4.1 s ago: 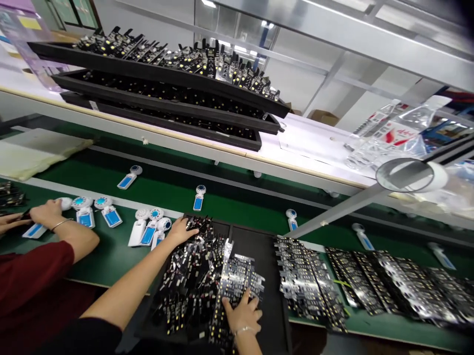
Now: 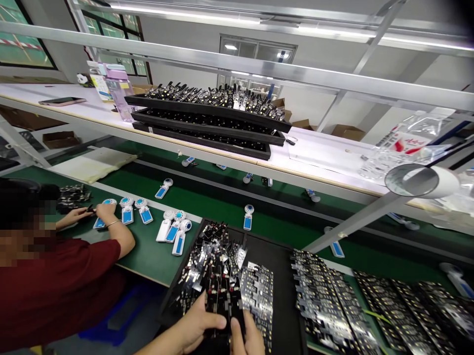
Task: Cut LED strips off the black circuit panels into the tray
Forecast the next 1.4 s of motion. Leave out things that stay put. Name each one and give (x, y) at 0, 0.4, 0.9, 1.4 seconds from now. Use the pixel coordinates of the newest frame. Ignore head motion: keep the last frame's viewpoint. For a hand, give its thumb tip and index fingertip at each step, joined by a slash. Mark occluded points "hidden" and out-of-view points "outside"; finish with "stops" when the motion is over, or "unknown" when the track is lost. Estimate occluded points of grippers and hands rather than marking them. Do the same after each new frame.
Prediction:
black LED circuit panel: (224, 294) (220, 284) (214, 279) hidden
left hand: (225, 322)/(225, 293) (221, 305)/(218, 280) (210, 272)/(208, 253) (203, 306)/(203, 287)
right hand: (236, 318)/(235, 309) (231, 307)/(227, 306) (238, 277)/(240, 279) (275, 289)/(272, 299)

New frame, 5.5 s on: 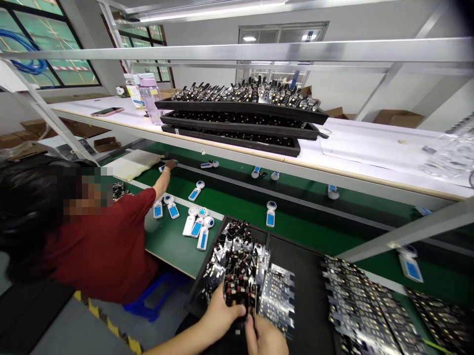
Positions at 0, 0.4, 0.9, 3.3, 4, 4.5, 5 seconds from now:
black LED circuit panel: (278, 298) (277, 299) (290, 313) (237, 282) (258, 291) (264, 307) (254, 306)
left hand: (246, 308)/(239, 285) (227, 290)/(221, 262) (237, 298)/(234, 290) (243, 300)/(237, 272) (249, 320)/(256, 296) (258, 316)/(256, 287) (252, 307)/(244, 281)
right hand: (251, 311)/(247, 320) (261, 301)/(278, 294) (288, 307)/(309, 301) (247, 336)/(247, 288) (256, 293)/(254, 299) unknown

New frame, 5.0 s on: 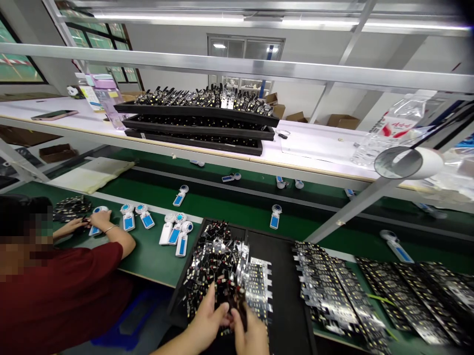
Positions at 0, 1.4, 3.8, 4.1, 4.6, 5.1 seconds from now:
black LED circuit panel: (258, 289) (257, 281) (243, 300) (243, 301) (237, 286) (233, 282)
left hand: (229, 300)/(222, 278) (199, 314)/(201, 283) (237, 307)/(231, 289) (236, 308)/(237, 287) (235, 303)/(232, 280) (236, 306)/(230, 280)
right hand: (236, 310)/(232, 304) (251, 306)/(268, 287) unknown

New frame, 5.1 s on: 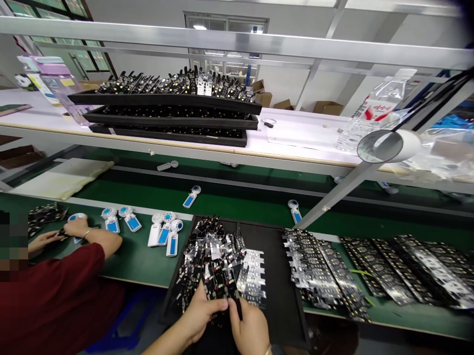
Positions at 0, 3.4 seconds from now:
black LED circuit panel: (253, 277) (227, 296)
left hand: (227, 303)/(221, 277) (220, 300)/(223, 288)
right hand: (232, 301)/(232, 309) (219, 318)/(214, 322)

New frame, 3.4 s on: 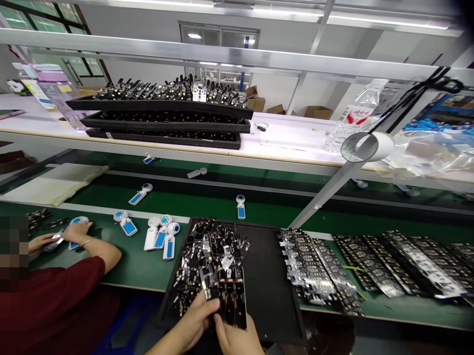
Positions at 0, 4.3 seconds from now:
black LED circuit panel: (299, 264) (310, 287)
left hand: (218, 297)/(221, 286) (289, 297)/(272, 281)
right hand: (217, 315)/(212, 320) (312, 303)/(300, 295)

